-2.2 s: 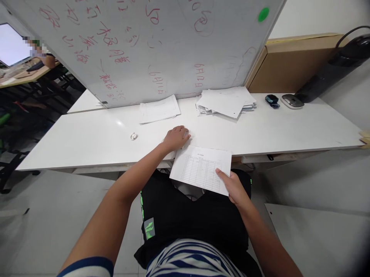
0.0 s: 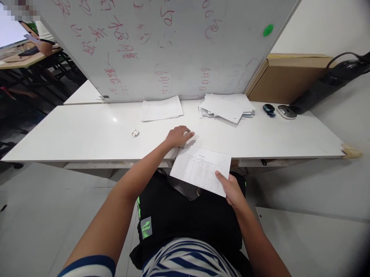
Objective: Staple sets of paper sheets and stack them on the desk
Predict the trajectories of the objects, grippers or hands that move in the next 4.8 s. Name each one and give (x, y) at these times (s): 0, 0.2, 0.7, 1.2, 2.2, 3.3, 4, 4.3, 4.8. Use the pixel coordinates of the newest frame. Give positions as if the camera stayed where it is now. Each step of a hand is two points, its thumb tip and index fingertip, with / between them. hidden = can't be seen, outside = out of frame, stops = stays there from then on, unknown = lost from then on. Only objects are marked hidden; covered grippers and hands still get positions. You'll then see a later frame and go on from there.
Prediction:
beige stapler: (183, 142) (175, 144) (175, 143) (174, 142) (175, 140) (173, 139) (171, 133) stops
paper set with printed table: (201, 169) (212, 170) (227, 162) (222, 161) (159, 111) stops
white paper set with handwriting: hidden hidden hidden hidden hidden (228, 105) (206, 120) (208, 149) (210, 140)
left hand: (194, 133)/(191, 133) (171, 114)/(178, 116) (171, 137)/(173, 138) (173, 146)/(172, 139) (174, 144)/(171, 138) (175, 142)/(172, 137) (174, 143)/(170, 134) (181, 137)/(196, 138) (198, 137)/(201, 135)
right hand: (216, 171)/(213, 170) (228, 173)/(224, 172) (243, 171)/(240, 169) (238, 168)/(235, 165) (171, 107)/(176, 106) (227, 118)/(225, 111) (223, 136)/(217, 125) (225, 161)/(214, 153) (236, 147)/(226, 136)

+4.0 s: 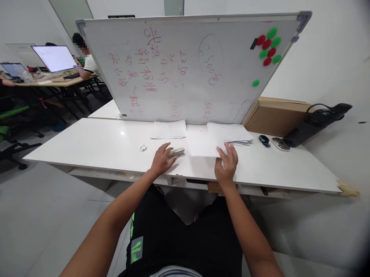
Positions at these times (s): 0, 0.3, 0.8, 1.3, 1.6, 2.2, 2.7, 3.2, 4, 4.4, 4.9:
white paper set with handwriting: (206, 144) (208, 170) (210, 163) (211, 165) (211, 166) (211, 161) (215, 167) (213, 169) (210, 170) (212, 165) (217, 155)
left hand: (177, 161)/(175, 153) (184, 156)/(197, 159) (199, 159)/(202, 157) (201, 162)/(202, 156) (203, 162)/(201, 156) (200, 159)/(200, 158) (198, 150)/(196, 161) (200, 157)/(195, 160) (198, 152)/(193, 158) (193, 147)/(193, 157) (201, 155)/(198, 159)
right hand: (221, 160)/(216, 149) (222, 183)/(213, 175) (234, 171)/(225, 161) (216, 142)/(219, 136) (219, 139)/(217, 140) (220, 164)/(217, 160) (205, 179)/(203, 178) (198, 177)/(196, 175) (227, 169)/(227, 165) (230, 161)/(233, 158) (228, 159)/(230, 157)

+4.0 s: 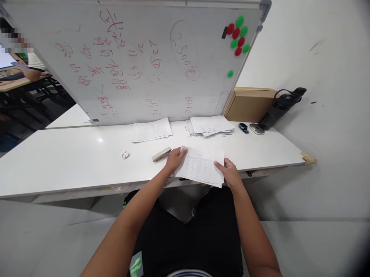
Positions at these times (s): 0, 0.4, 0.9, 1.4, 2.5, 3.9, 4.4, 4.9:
white paper set with handwriting: (200, 165) (202, 160) (205, 149) (206, 150) (195, 149) (193, 144) (193, 146) (184, 150)
left hand: (186, 149)/(181, 156) (180, 145)/(182, 156) (190, 152)/(187, 156) (193, 158)/(191, 159) (186, 154)/(181, 163) (180, 149)/(181, 157) (179, 150)/(182, 153) (183, 153)/(185, 156)
right hand: (216, 161)/(215, 157) (218, 154)/(219, 150) (216, 152)/(217, 149) (213, 158)/(214, 156) (209, 137)/(206, 128) (209, 121)/(208, 124) (194, 163)/(185, 158) (188, 168)/(179, 161)

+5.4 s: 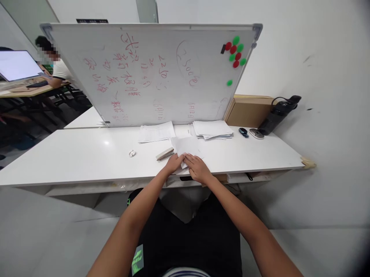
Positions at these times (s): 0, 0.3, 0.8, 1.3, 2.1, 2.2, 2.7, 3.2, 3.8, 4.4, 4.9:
white paper set with handwriting: (186, 149) (188, 145) (188, 145) (185, 149) (193, 155) (193, 156) (203, 145) (193, 155) stops
left hand: (185, 153)/(187, 157) (187, 158)/(182, 160) (178, 162)/(177, 159) (176, 155)/(175, 151) (182, 153)/(181, 151) (182, 154)/(182, 152) (179, 147)/(176, 139) (166, 155)/(164, 148) (163, 142)/(164, 149) (163, 142)/(165, 147) (160, 141)/(164, 146)
right hand: (190, 168)/(182, 159) (206, 152)/(218, 137) (203, 150)/(214, 133) (200, 150)/(199, 145) (202, 155)/(201, 151) (202, 156)/(201, 153) (209, 153)/(210, 152) (202, 159)/(203, 158) stops

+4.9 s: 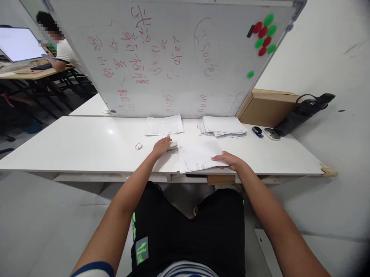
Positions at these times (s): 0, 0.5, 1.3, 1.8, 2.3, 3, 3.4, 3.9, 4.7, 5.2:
white paper set with handwriting: (201, 155) (202, 154) (200, 156) (200, 157) (200, 155) (201, 156) (201, 156) (201, 156) (214, 142) (214, 144)
left hand: (169, 135)/(172, 141) (169, 135)/(172, 142) (170, 135)/(172, 142) (177, 139)/(176, 145) (183, 134)/(179, 136) (184, 136)/(180, 138) (186, 139)/(180, 137) (186, 138)/(181, 138) (159, 140)/(161, 146) (160, 141)/(161, 146)
right hand: (211, 159)/(211, 158) (212, 158)/(213, 156) (210, 159)/(209, 156) (210, 160)/(209, 157) (211, 159)/(210, 158) (212, 159)/(210, 156) (212, 159)/(210, 156) (212, 159)/(210, 154) (220, 152)/(221, 151) (220, 154)/(219, 151)

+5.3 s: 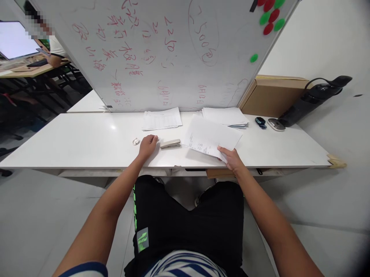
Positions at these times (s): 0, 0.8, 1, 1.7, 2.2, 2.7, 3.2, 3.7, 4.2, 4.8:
white paper set with handwriting: (212, 138) (190, 116) (166, 113) (165, 121) stops
bunch of printed forms: hidden hidden hidden hidden hidden (218, 116) (223, 116) (221, 115) (239, 111) (207, 165)
left hand: (156, 137)/(158, 141) (171, 149)/(168, 143) (169, 147)/(166, 144) (169, 147)/(166, 143) (169, 147)/(166, 143) (169, 146)/(167, 143) (170, 145)/(168, 141) (169, 145)/(168, 141) (170, 146)/(166, 134) (191, 157)/(184, 149)
right hand: (217, 147)/(218, 145) (196, 125)/(199, 125) (175, 118)/(177, 116) (171, 122)/(177, 119) (171, 120)/(173, 105) (226, 129)/(226, 120) (224, 128)/(220, 127) (228, 126)/(227, 124) (254, 123)/(254, 119) (234, 165)/(228, 168)

